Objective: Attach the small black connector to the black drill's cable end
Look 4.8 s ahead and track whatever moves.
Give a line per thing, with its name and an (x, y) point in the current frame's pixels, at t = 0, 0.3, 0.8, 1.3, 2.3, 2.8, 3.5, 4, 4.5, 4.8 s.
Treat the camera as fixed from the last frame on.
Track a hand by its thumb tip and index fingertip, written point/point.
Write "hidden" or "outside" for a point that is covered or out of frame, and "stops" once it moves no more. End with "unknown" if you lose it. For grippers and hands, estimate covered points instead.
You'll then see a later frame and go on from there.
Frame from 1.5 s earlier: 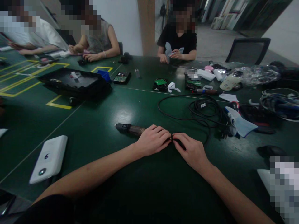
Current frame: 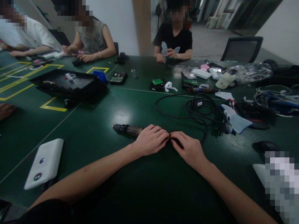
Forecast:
black corded electric drill: (135, 131) (135, 131) (135, 131) (135, 130) (135, 130) (130, 128) (117, 121) (120, 122) (137, 129) (138, 129)
left hand: (167, 140)/(168, 136) (167, 141)/(169, 136) (168, 140)/(168, 136) (167, 141)/(168, 136) (169, 140)/(168, 136) (162, 132)/(163, 128) (149, 117)/(149, 113) (149, 120)/(152, 115) (165, 145)/(170, 141) (167, 146)/(169, 142)
right hand: (174, 140)/(170, 137) (174, 140)/(170, 137) (174, 140)/(171, 137) (174, 140)/(170, 137) (174, 140)/(170, 138) (182, 137)/(179, 133) (180, 138)/(176, 135) (179, 139)/(174, 135) (178, 139)/(173, 139) (177, 139)/(175, 140)

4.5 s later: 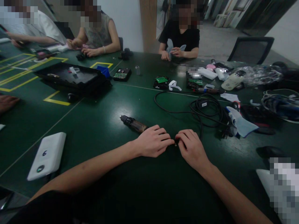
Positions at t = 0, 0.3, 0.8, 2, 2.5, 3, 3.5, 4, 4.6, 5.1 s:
left hand: (168, 145)/(173, 141) (169, 146)/(172, 142) (168, 137)/(171, 133) (169, 140)/(172, 134) stops
right hand: (181, 139)/(176, 139) (180, 139)/(177, 140) (183, 142)/(176, 134) (176, 142)/(174, 138) stops

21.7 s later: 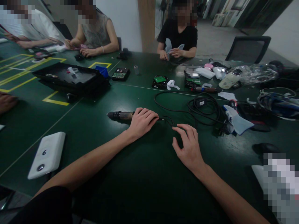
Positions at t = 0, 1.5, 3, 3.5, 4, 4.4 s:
black corded electric drill: (128, 116) (137, 117) (140, 121) (139, 121) (138, 122) (136, 125)
left hand: (157, 118)/(158, 117) (163, 132)/(165, 130) (167, 137)/(170, 132) (166, 134)/(170, 129) (166, 135)/(171, 129) (167, 138)/(169, 134)
right hand: (176, 138)/(173, 128) (179, 135)/(175, 133) (175, 137)/(172, 135) (176, 135)/(174, 134) stops

